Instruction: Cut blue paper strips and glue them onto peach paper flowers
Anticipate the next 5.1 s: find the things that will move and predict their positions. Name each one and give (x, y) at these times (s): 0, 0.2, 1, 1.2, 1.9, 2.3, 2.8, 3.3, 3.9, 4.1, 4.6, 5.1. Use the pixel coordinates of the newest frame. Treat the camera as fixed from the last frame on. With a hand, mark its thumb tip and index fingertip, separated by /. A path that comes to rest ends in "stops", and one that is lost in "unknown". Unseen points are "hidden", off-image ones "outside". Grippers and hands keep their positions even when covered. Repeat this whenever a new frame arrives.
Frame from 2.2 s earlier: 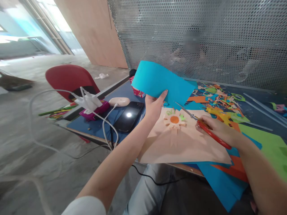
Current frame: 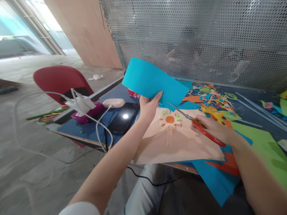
blue paper sheet: (155, 82) (155, 82) (154, 83) (154, 82) (154, 83) (156, 84) (157, 84) (157, 84) (158, 86) stops
left hand: (163, 92)/(155, 81) (163, 92)/(155, 81) (163, 93)/(156, 83) (163, 93)/(157, 83) (163, 94)/(157, 84) (164, 95)/(161, 89) (165, 96)/(161, 88) (165, 97)/(161, 89) (163, 93)/(160, 91) (162, 91)/(159, 91) (163, 93)/(161, 90) (165, 94)/(162, 87)

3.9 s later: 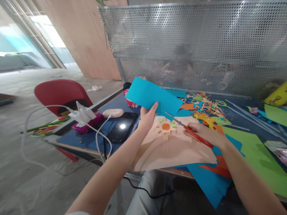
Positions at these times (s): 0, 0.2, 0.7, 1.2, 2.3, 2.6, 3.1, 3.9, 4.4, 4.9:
blue paper sheet: (154, 97) (156, 99) (154, 97) (155, 97) (157, 99) (159, 99) (158, 99) (162, 101) stops
right hand: (186, 131)/(191, 136) (185, 132)/(190, 136) (186, 132)/(190, 136) (185, 131)/(188, 135) (185, 131)/(186, 135) stops

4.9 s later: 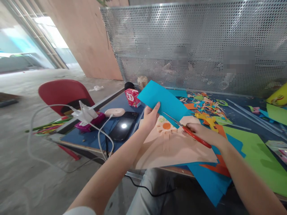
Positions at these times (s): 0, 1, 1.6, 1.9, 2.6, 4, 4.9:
left hand: (160, 102)/(160, 98) (161, 104)/(161, 101) (160, 103)/(160, 101) (160, 102)/(159, 102) (162, 103)/(161, 102) (162, 103)/(162, 103) (164, 105)/(164, 104)

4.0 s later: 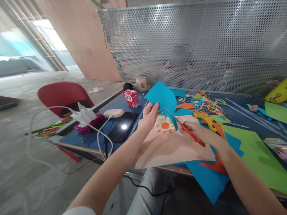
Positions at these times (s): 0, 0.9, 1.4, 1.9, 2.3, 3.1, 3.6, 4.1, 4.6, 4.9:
blue paper sheet: (163, 98) (166, 99) (168, 99) (169, 101) (169, 101) (171, 102) stops
left hand: (159, 103)/(159, 103) (161, 105)/(162, 104) (161, 105)/(160, 106) (159, 103)/(159, 104) (160, 104)/(159, 105) (162, 105)/(162, 107) (161, 104)/(160, 109) stops

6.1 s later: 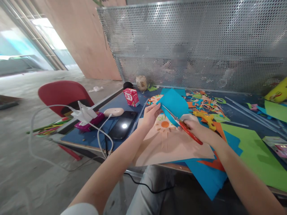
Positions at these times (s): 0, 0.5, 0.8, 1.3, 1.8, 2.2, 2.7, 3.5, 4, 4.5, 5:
blue paper sheet: (174, 103) (175, 104) (175, 104) (175, 104) (176, 103) (176, 103) (176, 104) (178, 106) (179, 106) (185, 114) (185, 114)
red-handled scissors: (182, 125) (182, 125) (182, 125) (182, 124) (183, 124) (183, 123) (183, 124) (183, 124) (183, 124) (184, 122) (187, 119)
narrow blue paper strip: hidden hidden hidden hidden hidden hidden hidden hidden hidden (173, 117) (168, 112)
left hand: (162, 105)/(160, 110) (163, 105)/(161, 110) (163, 105)/(160, 110) (163, 105)/(161, 111) (164, 105)/(166, 111) (164, 106)/(166, 115) (165, 106)/(166, 116) (167, 108)/(167, 118) (167, 109)/(168, 118) (168, 108)/(168, 118) (164, 104)/(164, 111)
right hand: (181, 127)/(182, 132) (179, 127)/(185, 132) (180, 127)/(184, 132) (180, 127)/(183, 131) (180, 126)/(181, 129) (180, 126)/(180, 128) (180, 126)/(181, 129) (179, 126)/(181, 129) (179, 126)/(179, 127) (181, 123)/(186, 128) (177, 123)/(183, 120)

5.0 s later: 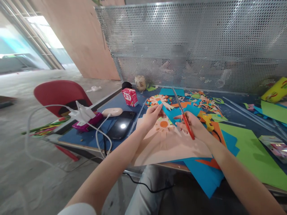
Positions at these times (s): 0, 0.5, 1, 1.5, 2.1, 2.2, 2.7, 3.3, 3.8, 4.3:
red-handled scissors: (185, 119) (180, 125) (181, 124) (185, 119) (187, 117) (187, 117) (191, 120) (192, 122) stops
narrow blue paper strip: (166, 112) (159, 109) (165, 109) (169, 117) (170, 117) (169, 117) (168, 112) (170, 113) (168, 120) (166, 119)
left hand: (163, 104)/(163, 111) (151, 99)/(152, 104) (170, 113)/(168, 108) (170, 112)/(163, 97) (169, 113)/(169, 105) (168, 112)/(168, 104) (165, 109)/(166, 103) (168, 111)/(170, 106) (170, 116)/(169, 116) (170, 114)/(167, 117)
right hand: (176, 123)/(181, 119) (174, 131)/(181, 125) (175, 129)/(181, 124) (176, 122)/(181, 120) (178, 120)/(184, 118) (178, 119)/(185, 118) (185, 125)/(190, 122) (187, 130)/(193, 128) (186, 129)/(192, 129) (186, 125)/(191, 128)

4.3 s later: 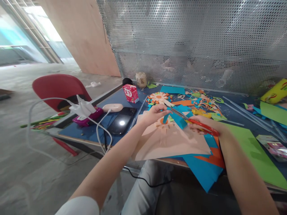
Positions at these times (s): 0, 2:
red-handled scissors: (192, 121) (184, 121)
left hand: (171, 112)/(167, 115) (167, 116)/(160, 111)
right hand: (186, 122)/(190, 126) (184, 114)/(189, 121)

